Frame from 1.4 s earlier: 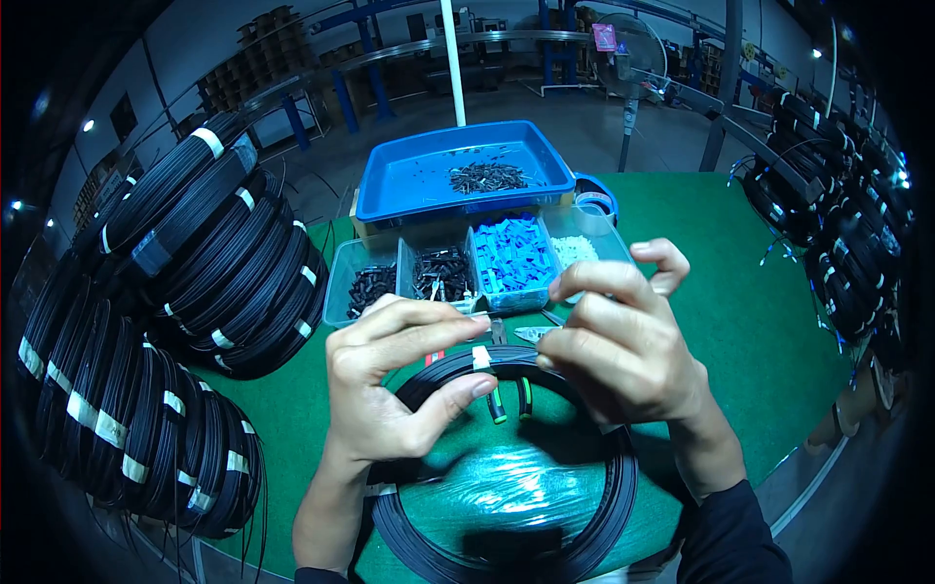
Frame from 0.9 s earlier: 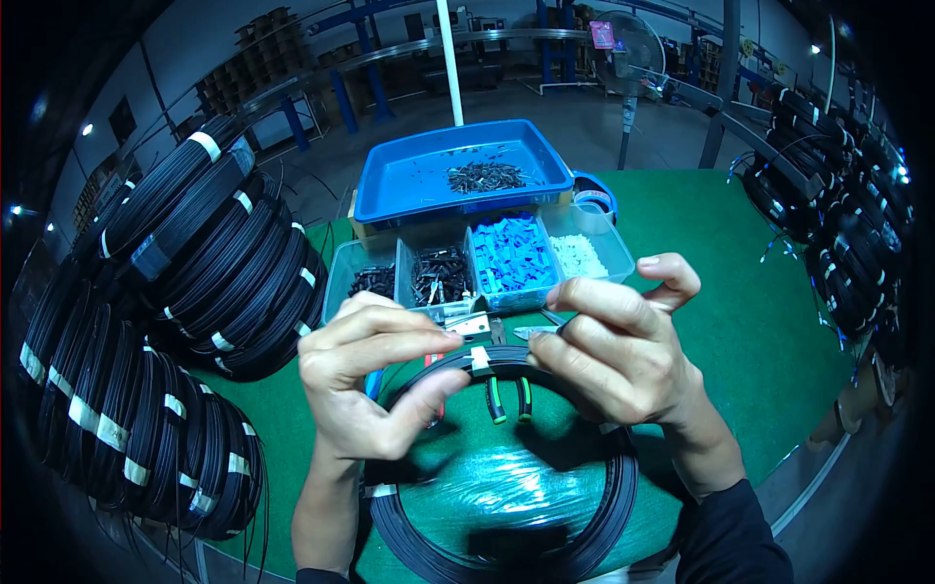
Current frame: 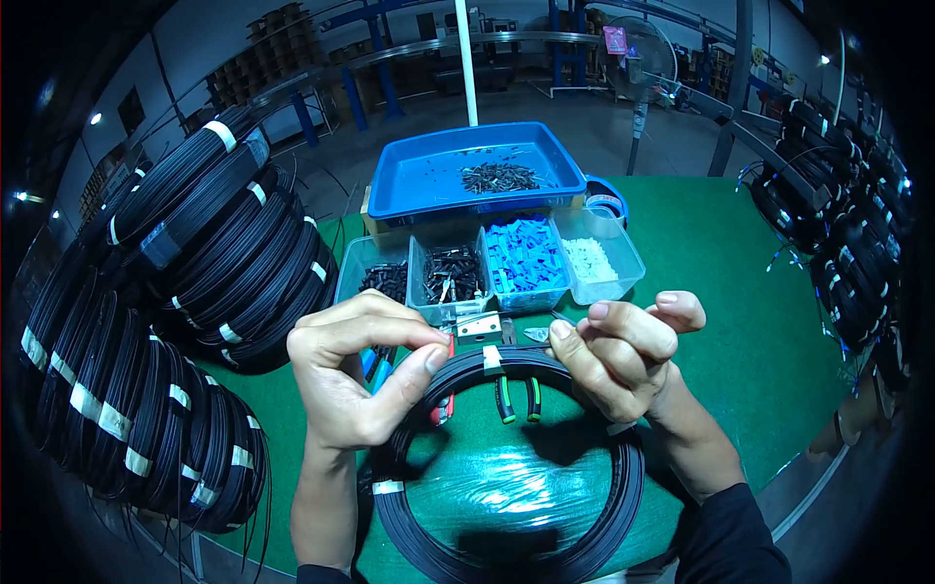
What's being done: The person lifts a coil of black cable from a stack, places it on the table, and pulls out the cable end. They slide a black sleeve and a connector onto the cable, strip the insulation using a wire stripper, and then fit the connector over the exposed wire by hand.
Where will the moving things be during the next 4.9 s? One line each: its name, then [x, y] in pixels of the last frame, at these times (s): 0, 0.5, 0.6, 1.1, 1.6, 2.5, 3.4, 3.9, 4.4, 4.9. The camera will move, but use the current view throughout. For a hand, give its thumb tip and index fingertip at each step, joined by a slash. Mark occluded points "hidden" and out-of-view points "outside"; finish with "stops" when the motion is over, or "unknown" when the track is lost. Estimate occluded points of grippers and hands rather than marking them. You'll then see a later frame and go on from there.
coiled black cable: [505, 466] [508, 465] [507, 466] [509, 467] [511, 470] [496, 428] [495, 425] [494, 424] [500, 439] [514, 470]
left hand: [445, 363]/[443, 337] [453, 357]/[450, 337] [461, 364]/[459, 338] [412, 335]/[405, 325] [424, 298]/[427, 278] [450, 282]/[455, 270] [452, 267]/[459, 252] [451, 284]/[462, 272] [456, 271]/[462, 258] [477, 320]/[453, 223]
right hand: [565, 341]/[554, 343] [553, 341]/[544, 346] [551, 344]/[542, 350] [550, 328]/[559, 311] [557, 302]/[553, 293] [502, 266]/[503, 260] [500, 264]/[501, 261] [495, 264]/[497, 261] [512, 256]/[510, 244] [521, 318]/[520, 296]

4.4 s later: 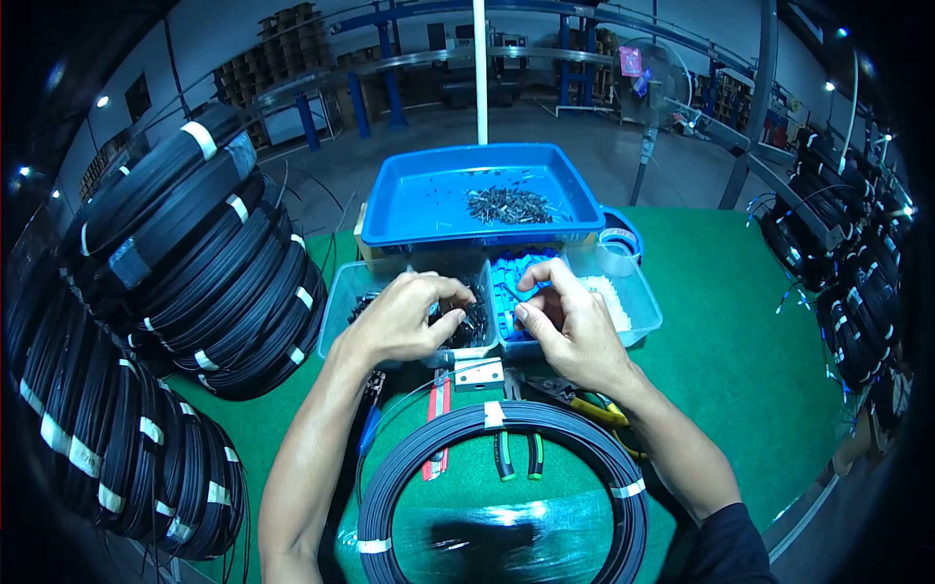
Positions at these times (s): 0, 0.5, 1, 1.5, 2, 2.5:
coiled black cable: [501, 511] [518, 552] stops
small black connector: hidden [508, 395] [518, 415] [519, 424] [523, 425] [531, 435]
left hand: [459, 317]/[467, 301] [486, 394]/[470, 288] [503, 421]/[502, 355] [496, 435]/[508, 421] [496, 436]/[496, 424] [496, 445]/[512, 430]
right hand: [526, 308]/[525, 293] [539, 393]/[539, 367] [562, 396]/[559, 384] [559, 407]/[561, 393] [551, 422]/[558, 406] [554, 430]/[558, 400]

